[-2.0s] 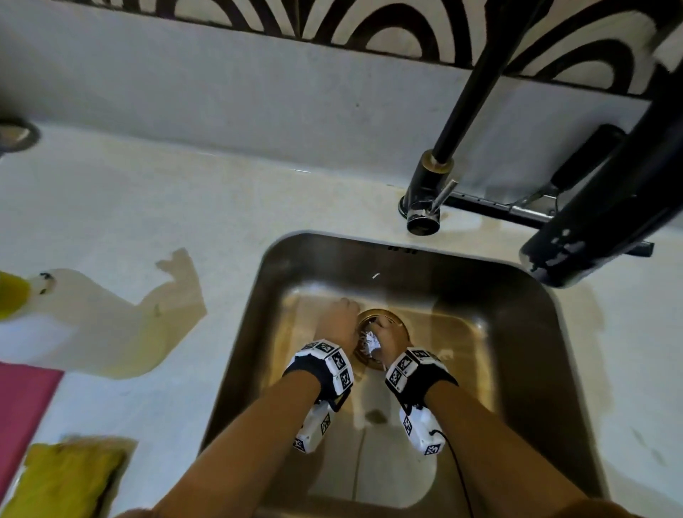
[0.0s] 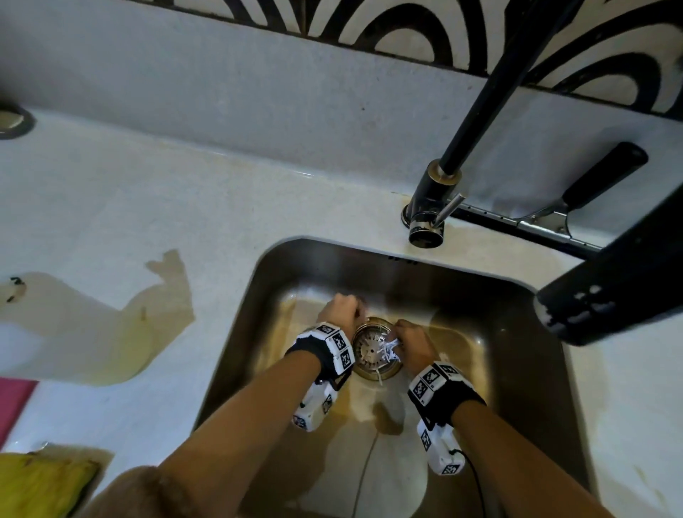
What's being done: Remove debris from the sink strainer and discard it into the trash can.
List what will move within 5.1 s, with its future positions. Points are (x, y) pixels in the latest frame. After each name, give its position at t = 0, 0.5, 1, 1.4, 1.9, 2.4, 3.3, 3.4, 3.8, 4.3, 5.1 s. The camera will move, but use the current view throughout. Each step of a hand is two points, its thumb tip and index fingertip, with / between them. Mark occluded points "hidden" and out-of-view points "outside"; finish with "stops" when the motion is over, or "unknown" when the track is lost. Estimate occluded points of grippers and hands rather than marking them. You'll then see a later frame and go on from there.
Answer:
white shredded paper scraps: (387, 349) (370, 350) (372, 351) (373, 357) (387, 352) (397, 365) (404, 358) (404, 355) (390, 363) (392, 364) (388, 356)
left hand: (361, 318)/(364, 321) (355, 343)/(355, 340) (351, 346)/(353, 343) (350, 345)/(353, 336) (358, 349)/(363, 354) (358, 358)/(362, 364) (369, 350)/(372, 360) (367, 347)/(374, 354) (372, 352)/(374, 349) (376, 362)/(369, 359) (362, 359)/(368, 366)
right hand: (393, 341)/(390, 342) (393, 370)/(382, 358) (368, 385)/(368, 362) (375, 371)/(372, 360) (386, 355)/(389, 345) (385, 384)/(390, 365) (398, 357)/(397, 354) (396, 353)/(396, 349) (383, 370)/(380, 368) (392, 370)/(388, 363) (385, 357)/(387, 345)

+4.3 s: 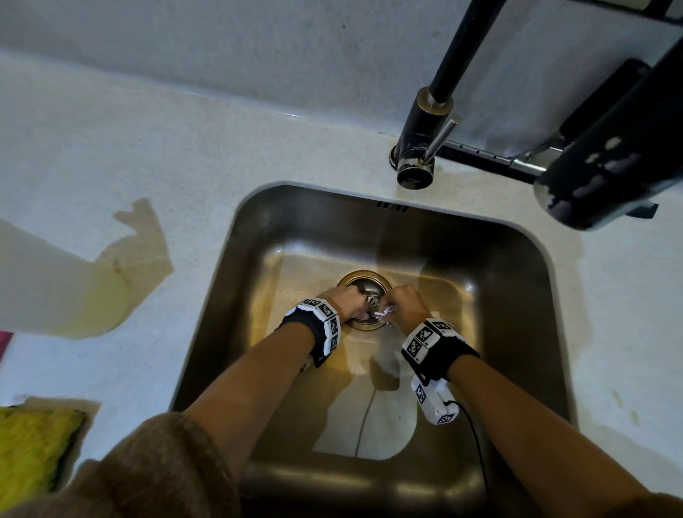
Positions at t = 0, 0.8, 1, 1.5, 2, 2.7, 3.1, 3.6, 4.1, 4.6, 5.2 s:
white shredded paper scraps: (382, 313) (378, 305) (371, 309) (376, 300) (383, 306) (405, 308) (401, 311) (400, 313) (389, 311) (399, 309) (429, 304)
left hand: (366, 314)/(360, 312) (352, 311)/(359, 318) (355, 303)/(359, 308) (361, 304)/(361, 306) (376, 300)/(376, 280) (357, 300)/(370, 298) (360, 323)/(362, 313) (349, 309)/(356, 307) (383, 312)/(380, 295) (385, 324)/(380, 288) (363, 301)/(371, 294)
right hand: (382, 321)/(378, 314) (376, 309)/(377, 298) (368, 309)/(365, 305) (384, 291)/(381, 297) (381, 288)/(368, 290) (390, 303)/(387, 296) (381, 308)/(381, 300) (387, 310)/(385, 304) (384, 293)/(374, 298) (381, 313)/(383, 305) (412, 301)/(415, 294)

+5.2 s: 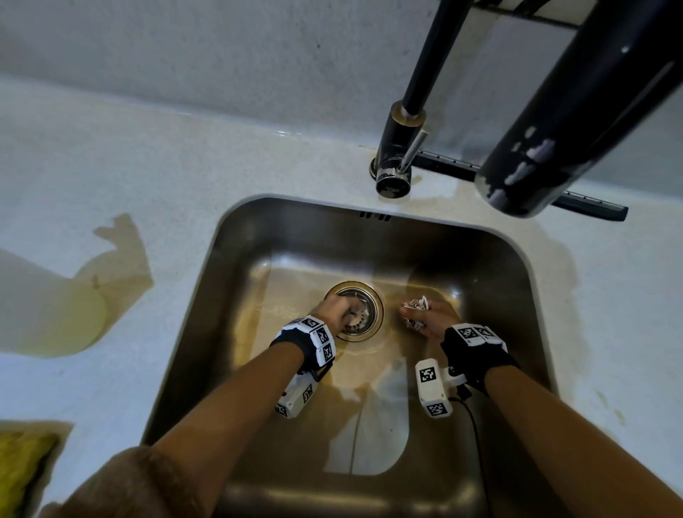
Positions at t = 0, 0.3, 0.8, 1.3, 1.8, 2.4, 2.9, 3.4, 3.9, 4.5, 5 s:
white shredded paper scraps: (416, 313) (416, 314) (414, 317) (406, 322) (398, 320) (409, 317) (409, 320) (412, 322) (411, 322) (411, 326) (391, 322)
left hand: (351, 312)/(359, 305) (362, 323)/(367, 311) (362, 331)/(363, 317) (376, 316)/(378, 303) (384, 312)/(385, 296) (338, 302)/(347, 305) (341, 300)/(356, 301) (366, 307)/(367, 291) (362, 321)/(365, 317) (367, 336)/(362, 330) (340, 316)/(343, 311)
right hand: (399, 310)/(402, 303) (398, 311)/(402, 305) (397, 313)/(399, 307) (396, 308)/(394, 308) (384, 316)/(378, 308) (397, 312)/(396, 306) (397, 317)/(395, 309) (399, 320)/(397, 312) (397, 320)/(396, 312) (399, 324)/(397, 318) (376, 319)/(375, 311)

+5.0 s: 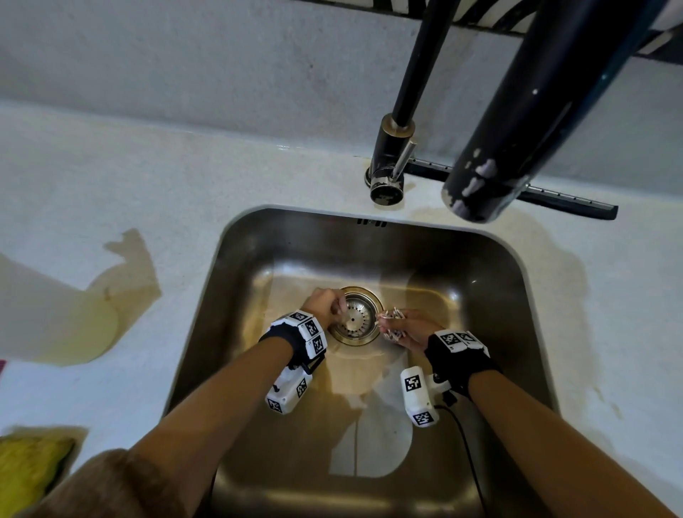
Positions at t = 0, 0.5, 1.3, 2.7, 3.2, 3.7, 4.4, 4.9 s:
white shredded paper scraps: (392, 325) (397, 329) (394, 328) (383, 326) (388, 356) (522, 488) outside outside
left hand: (341, 321)/(344, 315) (350, 333)/(353, 333) (335, 309)/(337, 310) (371, 319)/(371, 313) (381, 374)/(372, 328) (491, 498)/(513, 453) outside outside
right hand: (377, 322)/(376, 314) (382, 328)/(382, 320) (381, 325)/(380, 318) (377, 313)/(370, 313) (370, 339)/(360, 334) (495, 456)/(492, 469) outside outside

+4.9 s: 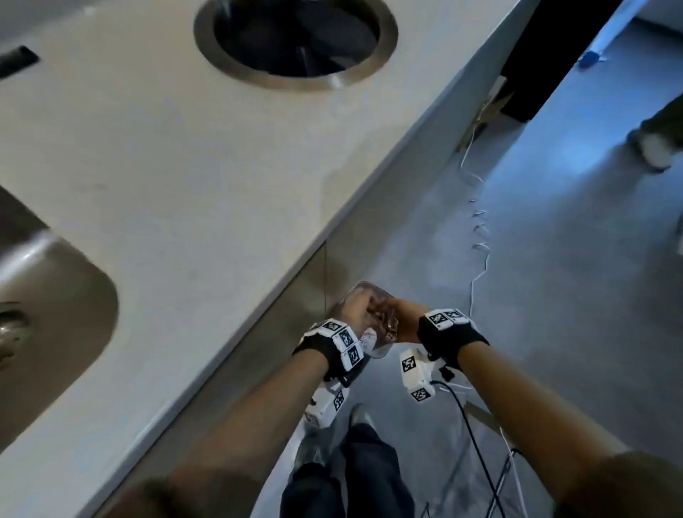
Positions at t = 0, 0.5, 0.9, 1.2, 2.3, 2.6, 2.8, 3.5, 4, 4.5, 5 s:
white shredded paper scraps: (384, 319) (368, 317) stops
left hand: (370, 321)/(373, 307) (360, 330)/(364, 324) (363, 334)/(378, 315) (364, 328)/(364, 321) (361, 321)/(368, 319) (366, 326)/(367, 317) (366, 328)/(369, 325) (372, 339)/(372, 336) (368, 330)/(370, 319) (359, 320)/(365, 315) (369, 322)/(368, 315)
right hand: (376, 307)/(370, 312) (379, 309)/(373, 317) (395, 303)/(375, 313) (398, 304)/(383, 311) (385, 323)/(388, 314) (383, 327)/(391, 314) (379, 320)/(392, 321) (386, 315)/(383, 315) (386, 318)/(378, 318) (386, 322)/(379, 322) (382, 325)/(376, 320)

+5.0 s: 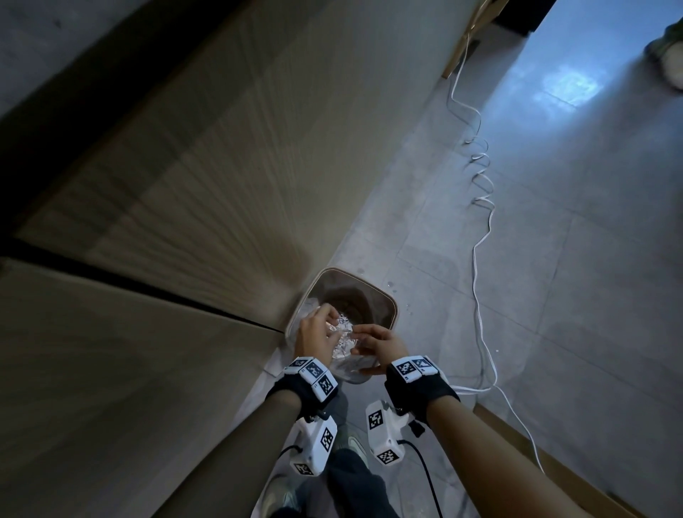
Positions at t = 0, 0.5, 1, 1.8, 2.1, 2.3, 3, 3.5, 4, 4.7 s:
left hand: (341, 334)/(339, 324) (351, 341)/(354, 338) (342, 339)/(341, 322) (335, 332)/(343, 322) (333, 331)/(341, 318) (326, 328)/(333, 318) (345, 344)/(332, 332) (342, 346)/(347, 331) (339, 333)/(337, 335) (343, 349)/(349, 323)
right hand: (362, 337)/(351, 330) (365, 341)/(354, 334) (374, 344)/(374, 325) (365, 339)/(366, 326) (338, 350)/(344, 338) (358, 334)/(355, 334) (363, 334)/(378, 331) (375, 322)/(375, 313) (390, 321)/(387, 314) (386, 333)/(386, 319)

